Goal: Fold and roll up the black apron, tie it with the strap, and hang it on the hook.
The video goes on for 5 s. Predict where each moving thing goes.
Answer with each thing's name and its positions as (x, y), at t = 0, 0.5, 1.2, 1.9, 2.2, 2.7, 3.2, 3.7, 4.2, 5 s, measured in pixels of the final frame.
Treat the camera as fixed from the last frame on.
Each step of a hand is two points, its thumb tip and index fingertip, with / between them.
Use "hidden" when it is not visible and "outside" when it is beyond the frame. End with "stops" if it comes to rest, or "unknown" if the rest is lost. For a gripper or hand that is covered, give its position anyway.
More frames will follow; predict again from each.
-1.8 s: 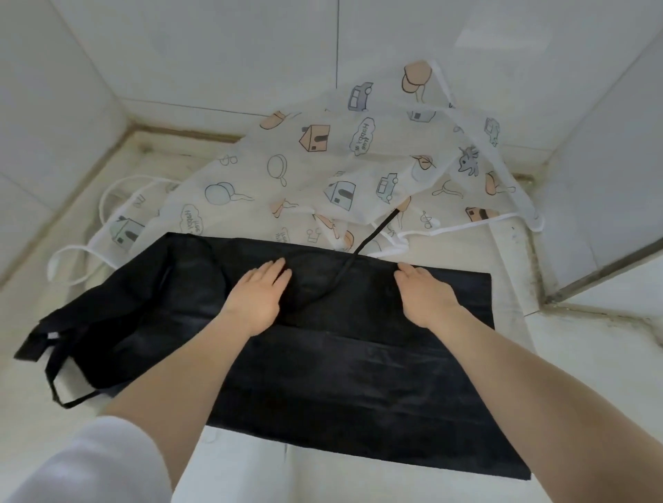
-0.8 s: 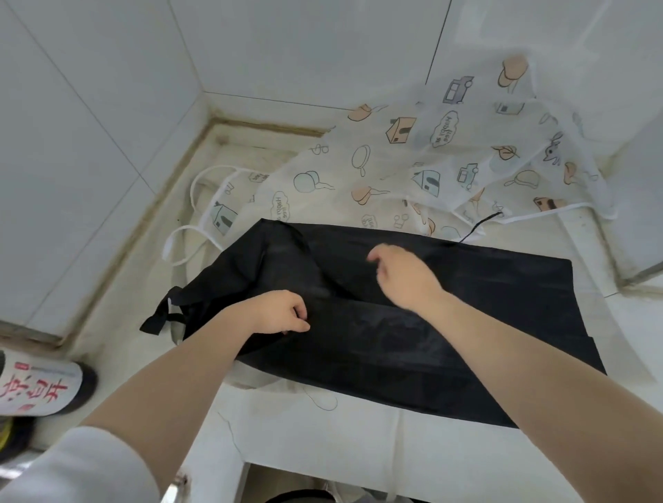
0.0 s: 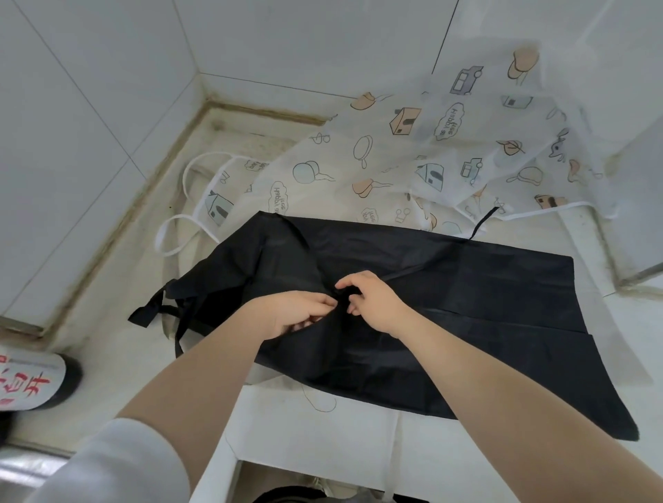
black apron: (357, 322) (364, 323) (365, 314) (368, 315) (373, 313) (383, 316) (382, 317) (385, 316) (389, 318) (386, 295)
left hand: (333, 308)/(341, 310) (334, 268)/(348, 292) (348, 265)/(341, 279) (354, 291)/(349, 286) (357, 283)/(345, 275) (384, 288)/(353, 258) (364, 311)/(347, 295) (372, 363)/(364, 337) (364, 394)/(377, 341) (369, 320)/(376, 313)
right hand: (354, 293)/(338, 286) (354, 288)/(355, 293) (385, 266)/(375, 273) (432, 229)/(438, 233) (411, 202)/(414, 168) (414, 229)/(413, 229) (390, 283)/(378, 248) (482, 345)/(502, 309) (438, 398)/(400, 347) (430, 329)/(441, 338)

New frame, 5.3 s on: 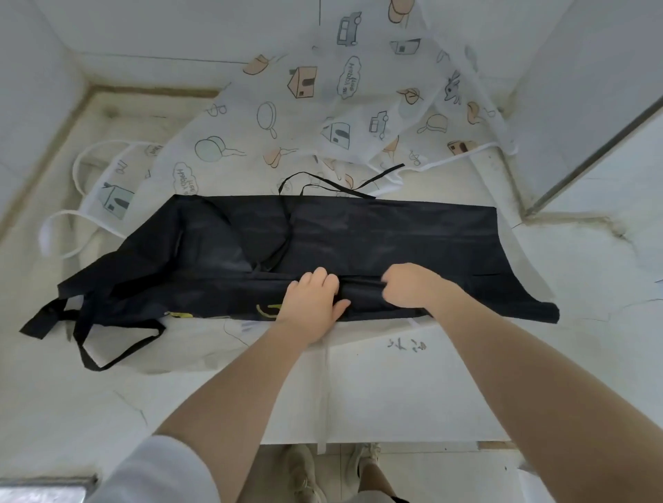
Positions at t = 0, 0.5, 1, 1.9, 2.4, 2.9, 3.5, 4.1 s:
black apron: (306, 259) (314, 261) (320, 258) (315, 260) (295, 262) (296, 263) (286, 267) (278, 259)
left hand: (348, 293)/(332, 286) (388, 296)/(396, 285) (422, 317)/(397, 282) (350, 269)/(344, 253) (288, 291)/(281, 226) (288, 294)/(303, 223) (170, 244)/(164, 217) (134, 212)/(138, 198)
right hand: (391, 289)/(396, 295) (477, 292)/(487, 297) (475, 272)/(474, 261) (437, 284)/(451, 285) (332, 214)/(323, 187) (348, 222)/(342, 214) (244, 240)/(251, 224) (249, 240)/(247, 212)

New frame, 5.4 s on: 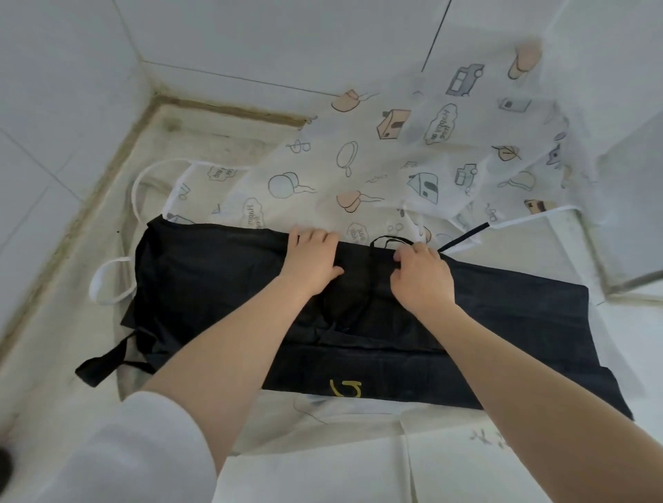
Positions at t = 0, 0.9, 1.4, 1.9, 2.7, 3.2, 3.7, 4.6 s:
black apron: (357, 322) (364, 339) (360, 346) (363, 351) (357, 349) (379, 353) (388, 357) (411, 341)
left hand: (342, 264)/(337, 230) (329, 288)/(351, 281) (348, 362)/(344, 288) (342, 356)/(346, 298) (463, 365)/(457, 314) (511, 373)/(492, 311) (520, 381)/(493, 320) (436, 312)/(419, 274)
right hand: (397, 264)/(398, 252) (385, 231)/(382, 238) (415, 320)/(398, 307) (423, 346)/(418, 323) (545, 340)/(525, 307) (561, 368)/(557, 361) (599, 330)/(601, 317) (478, 346)/(487, 313)

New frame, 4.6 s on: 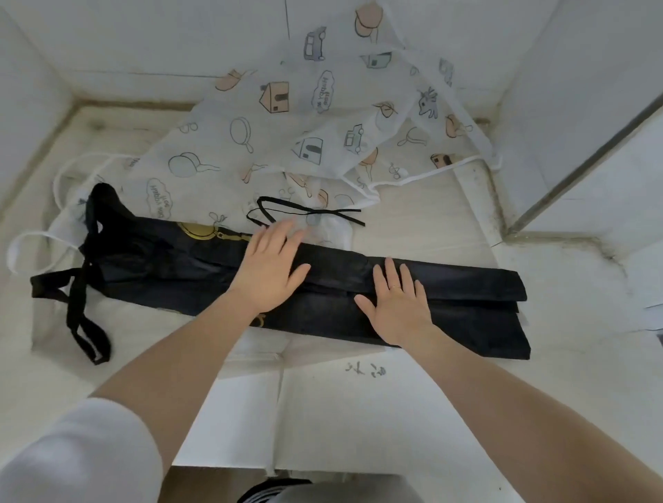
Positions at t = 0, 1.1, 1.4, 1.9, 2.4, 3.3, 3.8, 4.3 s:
black apron: (295, 290) (285, 296) (264, 295) (285, 299) (271, 295) (277, 290) (287, 290) (284, 287)
left hand: (308, 260)/(300, 229) (306, 274)/(309, 231) (330, 284)/(322, 240) (287, 243)/(300, 235) (113, 246)/(117, 221) (110, 229)/(82, 191) (223, 264)/(233, 247) (231, 293)/(239, 269)
right hand: (360, 290)/(379, 262) (370, 269)/(359, 243) (386, 258)/(391, 264) (302, 257)/(295, 238) (252, 263)/(259, 247) (271, 256)/(257, 237) (255, 280)/(261, 277) (312, 263)/(294, 264)

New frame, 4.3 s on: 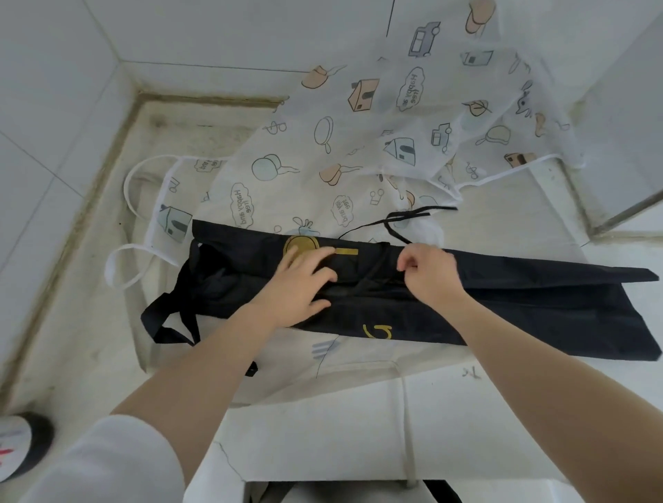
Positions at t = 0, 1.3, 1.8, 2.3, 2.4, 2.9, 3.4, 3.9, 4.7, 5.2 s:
black apron: (388, 292) (397, 280) (392, 273) (385, 273) (387, 277) (379, 281) (384, 282) (391, 283) stops
left hand: (331, 299)/(335, 274) (305, 276)/(312, 286) (327, 242)/(314, 247) (351, 270)/(343, 256) (352, 264)/(342, 264) (343, 270)/(329, 278) (296, 290)/(304, 261) (212, 265)/(218, 264) (246, 254)/(221, 251) (326, 266)/(323, 240)
right hand: (416, 268)/(399, 269) (407, 274)/(404, 282) (396, 251)/(398, 250) (380, 242)/(391, 255) (381, 243)/(384, 255) (396, 205)/(384, 201) (318, 281)/(308, 235) (323, 274)/(321, 276) (328, 257)/(324, 253) (332, 263)/(322, 254)

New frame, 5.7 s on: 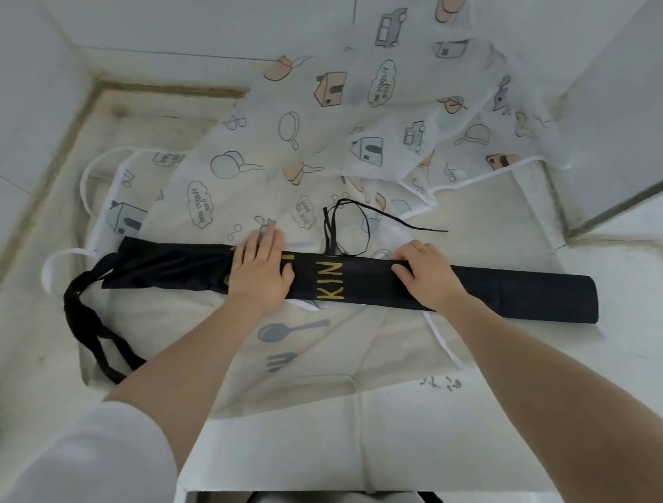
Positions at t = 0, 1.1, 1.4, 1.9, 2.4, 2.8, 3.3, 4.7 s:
black apron: (347, 280) (343, 278) (354, 277) (364, 277) (342, 276) (337, 277) (346, 280) (318, 277)
left hand: (288, 259)/(275, 226) (484, 282)/(474, 269) (515, 298)/(495, 265) (512, 299)/(497, 261) (454, 278)/(447, 270) (467, 299)/(451, 276) (468, 301)/(462, 285) (425, 300)/(416, 298)
right hand: (394, 263)/(395, 258) (511, 261)/(522, 261) (536, 272)/(552, 271) (533, 267)/(544, 266) (482, 275)/(467, 275) (497, 268)/(498, 262) (478, 262)/(477, 266) (448, 274)/(463, 273)

